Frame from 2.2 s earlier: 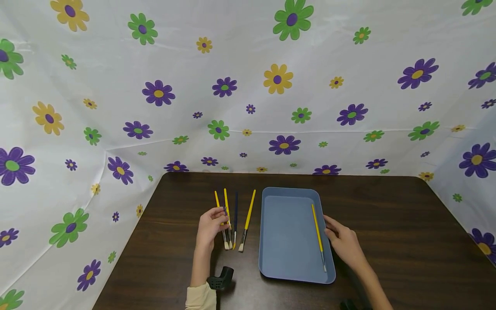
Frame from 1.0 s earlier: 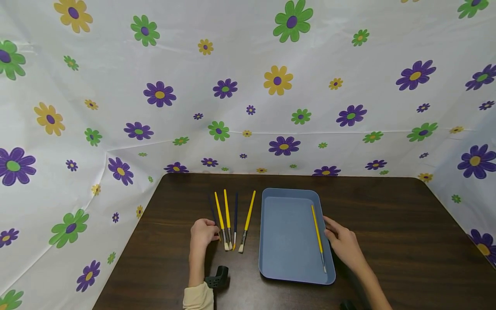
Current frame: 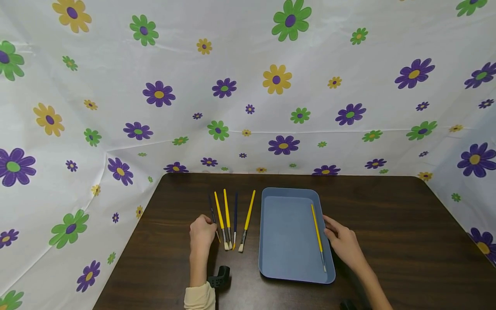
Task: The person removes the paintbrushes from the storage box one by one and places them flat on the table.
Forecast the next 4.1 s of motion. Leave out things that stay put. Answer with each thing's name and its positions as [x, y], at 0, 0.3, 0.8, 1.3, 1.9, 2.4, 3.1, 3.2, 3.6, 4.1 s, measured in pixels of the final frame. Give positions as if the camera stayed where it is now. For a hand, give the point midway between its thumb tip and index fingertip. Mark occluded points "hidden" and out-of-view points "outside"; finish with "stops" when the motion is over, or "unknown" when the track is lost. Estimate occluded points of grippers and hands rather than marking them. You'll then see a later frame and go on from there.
left hand: [214, 226] [222, 217] [250, 213] [276, 219] [308, 241] [317, 247] [327, 246] stops

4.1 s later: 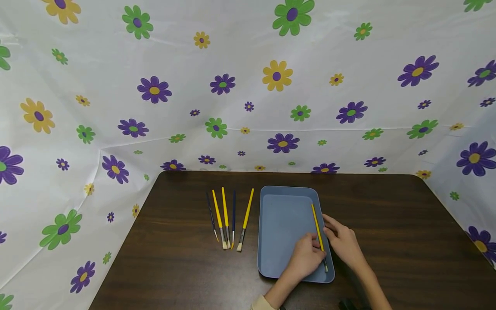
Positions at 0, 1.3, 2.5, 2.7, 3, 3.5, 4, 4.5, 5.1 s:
yellow paintbrush: [319, 236] [321, 238] [296, 216] [292, 213] [281, 207] [266, 200] [248, 198] [240, 199] [223, 201]
left hand: [328, 246] [331, 250] [304, 228] [299, 225] [290, 219] [275, 212] [257, 209] [247, 208] [229, 210]

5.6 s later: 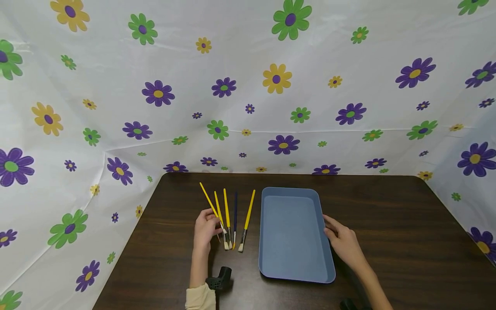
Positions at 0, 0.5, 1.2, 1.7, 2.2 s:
yellow paintbrush: [212, 208] [207, 214] stops
left hand: [218, 215] [212, 221] [207, 223] [207, 222] [213, 216]

